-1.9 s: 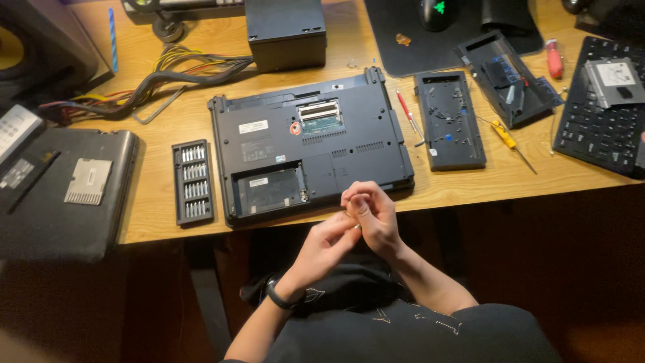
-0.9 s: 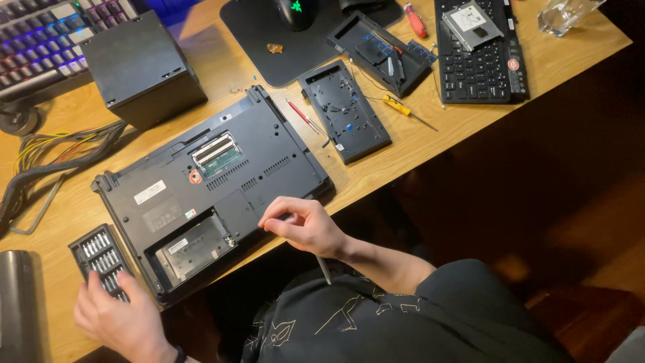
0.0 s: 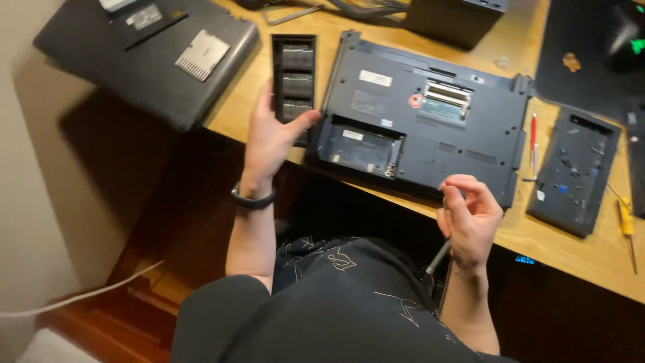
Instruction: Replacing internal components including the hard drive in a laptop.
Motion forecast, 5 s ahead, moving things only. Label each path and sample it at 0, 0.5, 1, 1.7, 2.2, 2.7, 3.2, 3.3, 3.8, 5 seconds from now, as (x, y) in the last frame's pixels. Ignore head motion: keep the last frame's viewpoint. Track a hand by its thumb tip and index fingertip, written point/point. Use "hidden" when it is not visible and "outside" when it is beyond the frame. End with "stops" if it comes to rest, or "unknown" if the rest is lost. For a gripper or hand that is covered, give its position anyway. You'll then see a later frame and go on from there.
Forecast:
black screwdriver bit tray: (294, 89) (365, 118) (383, 126) (418, 139) (419, 146) (420, 144) (418, 138) (422, 141) (418, 134) (381, 146)
silver precision screwdriver: (440, 254) (425, 232) (429, 235) (447, 260) (445, 260) (437, 251) (433, 242) (433, 242) hidden hidden
left hand: (318, 114)/(290, 77) (361, 161)/(362, 104) (385, 183)/(381, 120) (409, 196)/(413, 147) (406, 199)/(413, 157) (408, 195)/(407, 148) (403, 183)/(401, 144) (400, 176)/(399, 143) (399, 171)/(397, 138) (373, 178)/(366, 151)
right hand: (451, 188)/(448, 182) (408, 165)/(407, 158) (391, 174)/(393, 165) (418, 187)/(434, 152) (417, 187)/(421, 156) (422, 181)/(425, 152) (423, 173)/(431, 148) (426, 176)/(435, 149) (420, 179)/(424, 162) (382, 189)/(391, 160)

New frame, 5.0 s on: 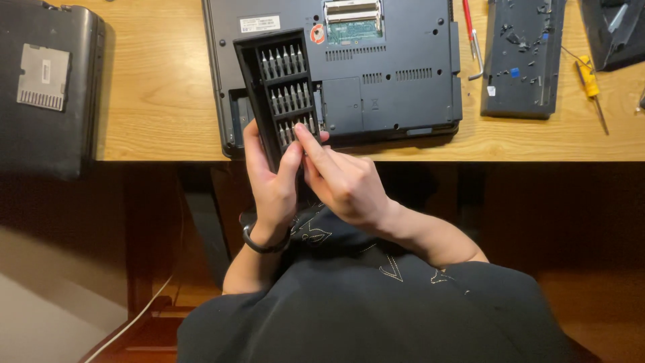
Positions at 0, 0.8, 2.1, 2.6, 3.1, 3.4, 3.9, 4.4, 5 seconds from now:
black screwdriver bit tray: (283, 109) (279, 112) (199, 89) (186, 85) (170, 81) stops
small silver screwdriver bit: hidden hidden hidden hidden (368, 122) (378, 126) (376, 126) (366, 141) hidden
left hand: (297, 143)/(276, 114) (296, 143)/(280, 113) (188, 139)/(176, 108) unknown
right hand: (309, 155)/(300, 123) (321, 150)/(308, 127) (370, 122)/(373, 104) (374, 133)/(376, 115) (378, 127)/(376, 120) (386, 136)/(388, 128) (382, 137)/(390, 130) (401, 122)/(398, 105) (367, 156)/(364, 150)

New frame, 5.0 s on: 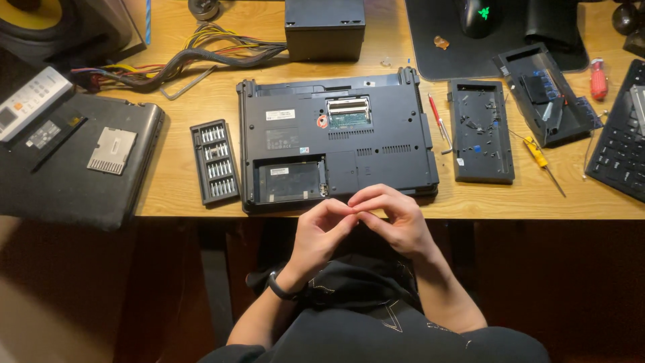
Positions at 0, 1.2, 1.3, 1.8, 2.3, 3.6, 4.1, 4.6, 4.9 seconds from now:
silver precision screwdriver: hidden (393, 159) (390, 160) (387, 158) (383, 158) (355, 163) (360, 155) (356, 160) (356, 160)
small silver screwdriver bit: hidden (363, 167) (359, 169) (357, 167) (354, 169) stops
left hand: (352, 218)/(353, 212) (352, 193)/(349, 176) (352, 193)/(348, 178) (352, 194)/(348, 179) (350, 194)/(348, 179) (341, 196)/(353, 175) stops
right hand: (362, 213)/(359, 208) (394, 163)/(389, 156) (391, 163)/(384, 156) (385, 165)/(380, 156) (379, 167)/(373, 159) (354, 161)/(379, 148) (361, 165)/(361, 147) (357, 161)/(378, 146) (357, 160)/(377, 146)

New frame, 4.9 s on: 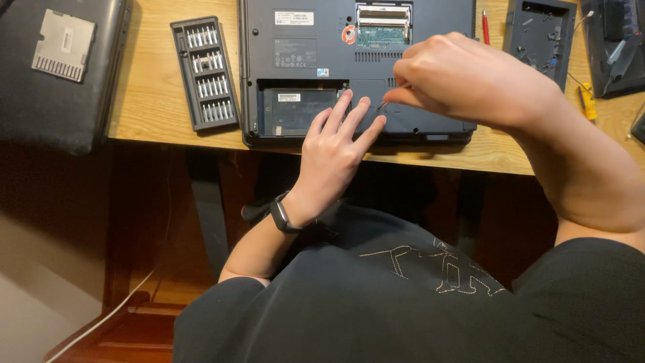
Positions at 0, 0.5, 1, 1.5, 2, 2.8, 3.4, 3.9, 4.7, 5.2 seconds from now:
silver precision screwdriver: (388, 101) (394, 95) (403, 90) (440, 77) (487, 77) (501, 83) (329, 137) (202, 80) (205, 74) (201, 85)
hard drive in metal caddy: hidden hidden hidden hidden hidden hidden hidden hidden (599, 57) (320, 125)
small silver screwdriver bit: (381, 108) (380, 107) (382, 100) (410, 55) (478, 56) (395, 83) (299, 114) hidden hidden hidden
left hand: (358, 141)/(380, 117) (359, 141)/(379, 117) (358, 138)/(373, 116) (219, 95)/(207, 68) (233, 106)/(230, 87) (242, 100)/(244, 84) (327, 130)/(332, 124) (215, 84)/(210, 83) (224, 79)/(211, 62) (317, 160)/(318, 99)
right hand: (390, 101)/(419, 85) (392, 105)/(409, 95) (407, 98)/(402, 85) (448, 89)/(442, 75) (487, 83)/(493, 70) (492, 98)/(504, 77) (377, 167)/(390, 149) unknown

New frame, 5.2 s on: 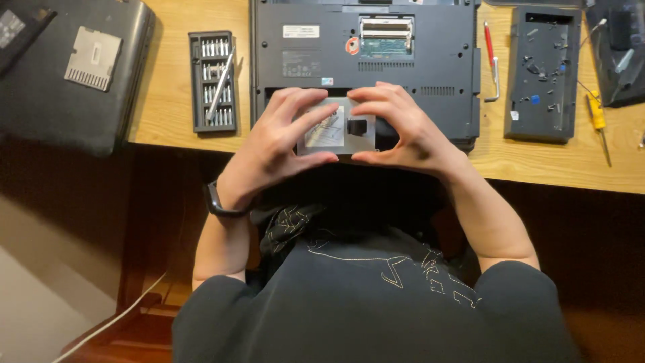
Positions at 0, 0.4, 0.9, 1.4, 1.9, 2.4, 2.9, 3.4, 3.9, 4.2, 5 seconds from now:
hard drive in metal caddy: (336, 126) (317, 121) (309, 117) (308, 117) (312, 119) (322, 116) (319, 116) (317, 113) (311, 115) (311, 114) (318, 114)
red-handled tweezers: (490, 48) (490, 48) (490, 48) (490, 48) (490, 48) (490, 48) (490, 48) (490, 48) (490, 48) (490, 48) (500, 33)
left hand: (331, 160)/(334, 101) (311, 151)/(314, 105) (297, 145)/(299, 105) (302, 144)/(305, 101) (305, 148)/(311, 107) (313, 142)/(320, 110) (318, 142)/(325, 112) (316, 145)/(325, 130) (281, 136)/(263, 107) (306, 135)/(263, 111) (290, 115)/(282, 104)
right hand: (358, 157)/(355, 111) (341, 153)/(337, 96) (380, 147)/(382, 89) (382, 145)/(382, 98) (380, 141)/(380, 100) (388, 138)/(390, 96) (388, 138)/(387, 99) (384, 131)/(378, 104) (384, 124)/(381, 104) (383, 122)/(380, 103) (497, 51)/(496, 44)

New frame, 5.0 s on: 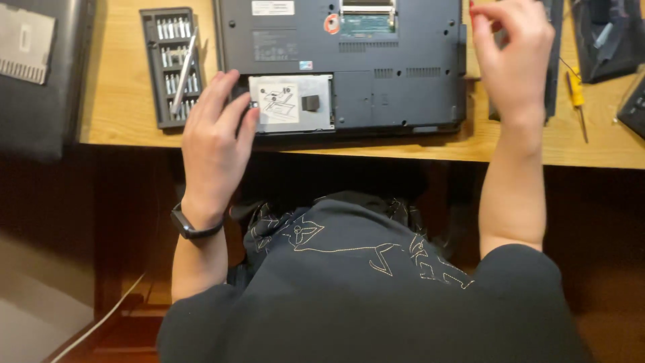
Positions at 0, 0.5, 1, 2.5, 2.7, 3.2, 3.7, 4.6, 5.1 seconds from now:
silver precision screwdriver: (183, 74) (183, 74) (183, 74) (319, 82) (291, 73) (255, 59) (245, 60) (240, 68) (230, 79)
red-handled tweezers: (473, 8) (466, 8) outside (481, 22) stops
left hand: (256, 112)/(246, 99) (241, 111)/(231, 111) (236, 114)/(227, 114) (265, 128)/(261, 113) (256, 119)/(250, 108) (250, 113)/(241, 104) stops
right hand: (472, 29)/(470, 22) (475, 31)/(479, 23) (479, 21)/(479, 15) (310, 97)/(300, 80) (294, 93)/(286, 85) (257, 90)/(252, 70) (254, 92)/(246, 72) (251, 98)/(248, 71) (264, 112)/(254, 79)

